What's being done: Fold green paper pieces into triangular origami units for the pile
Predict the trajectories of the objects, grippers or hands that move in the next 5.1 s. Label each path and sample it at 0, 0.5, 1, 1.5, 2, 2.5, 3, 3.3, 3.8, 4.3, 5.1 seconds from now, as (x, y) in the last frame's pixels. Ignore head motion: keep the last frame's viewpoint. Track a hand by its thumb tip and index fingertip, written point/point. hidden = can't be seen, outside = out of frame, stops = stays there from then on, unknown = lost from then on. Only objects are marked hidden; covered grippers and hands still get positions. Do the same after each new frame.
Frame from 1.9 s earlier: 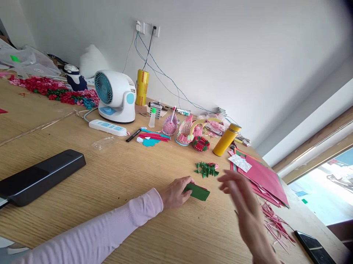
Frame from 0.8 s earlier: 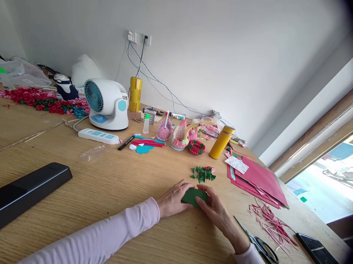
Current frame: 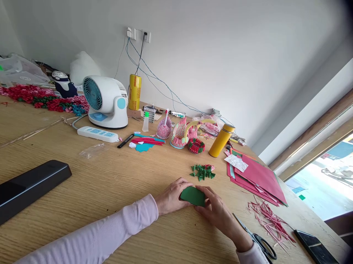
stack of green paper pieces: (192, 196) (193, 198) (194, 198) (193, 198) (194, 199) (198, 201) (194, 205) stops
single green origami paper piece: hidden hidden hidden hidden (191, 219) (189, 211) (196, 191) (195, 192) (196, 192) (195, 190) (195, 189)
left hand: (193, 206)/(197, 187) (192, 211)/(196, 190) (193, 211)/(197, 191) (193, 208)/(196, 191) (193, 215)/(196, 193) (190, 201)/(187, 197) (193, 186)/(188, 190) (194, 190)/(190, 196) (190, 189)/(195, 189) (188, 187)/(192, 186) (194, 195)/(191, 183)
right hand: (198, 206)/(194, 188) (199, 208)/(195, 191) (199, 207)/(195, 192) (200, 207)/(196, 192) (198, 212)/(196, 192) (198, 210)/(195, 192) (202, 192)/(202, 197) (200, 194)/(199, 195) (204, 192)/(202, 193) (205, 191)/(201, 190) (202, 191)/(200, 192)

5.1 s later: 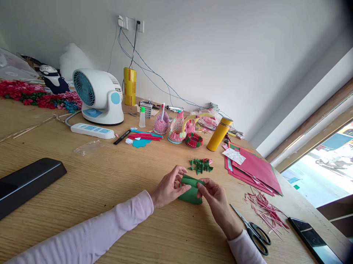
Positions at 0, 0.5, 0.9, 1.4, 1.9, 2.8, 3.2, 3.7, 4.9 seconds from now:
left hand: (191, 188)/(188, 177) (192, 188)/(187, 186) (192, 186)/(185, 187) (192, 188)/(181, 185) (193, 188)/(191, 186) (191, 183)/(190, 183) (193, 187)/(192, 183) (193, 188)/(194, 194) (194, 192)/(192, 198)
right hand: (199, 184)/(197, 185) (199, 184)/(197, 183) (196, 189)/(199, 188) (198, 188)/(204, 193) (197, 189)/(202, 194) (199, 185)/(203, 190) (200, 185)/(203, 188) (197, 188)/(202, 176) (197, 186)/(199, 193)

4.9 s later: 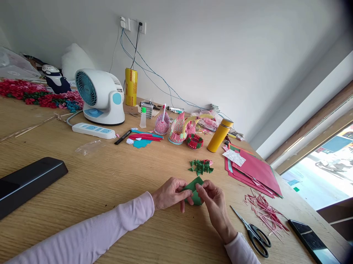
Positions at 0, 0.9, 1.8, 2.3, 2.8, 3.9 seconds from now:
single green origami paper piece: (194, 186) (193, 194) (192, 190) (190, 187) (189, 183) (190, 187)
left hand: (194, 193)/(192, 198) (196, 196)/(188, 203) (193, 186)/(193, 185) (189, 183)/(190, 183) (190, 185)/(191, 182) (193, 183)/(193, 188)
right hand: (197, 187)/(200, 194) (208, 179)/(207, 186) (196, 185)/(193, 187) (194, 187)/(192, 186) (193, 187)/(192, 187) (191, 189)/(192, 189)

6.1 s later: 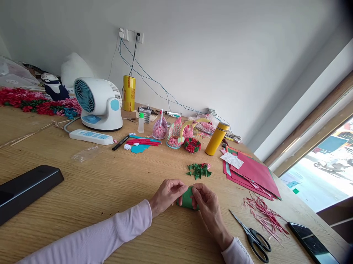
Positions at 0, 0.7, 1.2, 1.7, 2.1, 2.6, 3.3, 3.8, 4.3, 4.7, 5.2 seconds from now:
single green origami paper piece: (189, 191) (189, 193) (190, 193) (191, 190) (188, 184) (184, 185) (185, 186) (187, 187) (190, 184) (193, 187) (190, 192)
left hand: (190, 187)/(189, 195) (189, 187)/(192, 194) (190, 193)/(192, 191) (190, 193)/(187, 193) (185, 181)/(183, 191) (188, 184)/(186, 192) (188, 187)/(188, 195) (191, 193)/(190, 194) (190, 189)/(190, 191) (191, 192)/(191, 195) (191, 193)/(191, 196)
right hand: (194, 189)/(190, 193) (195, 189)/(191, 188) (195, 189)/(190, 187) (194, 191)/(189, 193) (193, 193)/(192, 192) (192, 196)/(186, 194) (192, 191)/(191, 194) (193, 191)/(193, 194) (191, 191)/(192, 194) (193, 191)/(190, 190) (194, 192)/(193, 191)

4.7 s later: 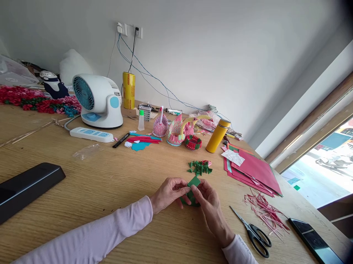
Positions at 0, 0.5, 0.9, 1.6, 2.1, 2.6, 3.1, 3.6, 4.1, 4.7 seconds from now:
single green origami paper piece: (194, 184) (191, 189) (191, 190) (190, 191) (191, 191) (192, 191) (190, 190) (189, 187) (192, 183) (192, 184)
left hand: (192, 189)/(193, 192) (192, 189)/(192, 192) (192, 189)/(190, 192) (192, 190)/(191, 194) (192, 191)/(191, 191) (191, 191)/(191, 188) (189, 183)/(188, 185) (189, 182)/(188, 181) (190, 185)/(192, 181) (188, 187)/(191, 183)
right hand: (194, 187)/(191, 186) (195, 189)/(194, 188) (195, 193)/(194, 192) (194, 190)/(192, 193) (195, 188)/(193, 191) (196, 189)/(192, 191) (195, 188)/(189, 194) (191, 190)/(198, 188) (193, 187)/(195, 188) (193, 188)/(194, 189)

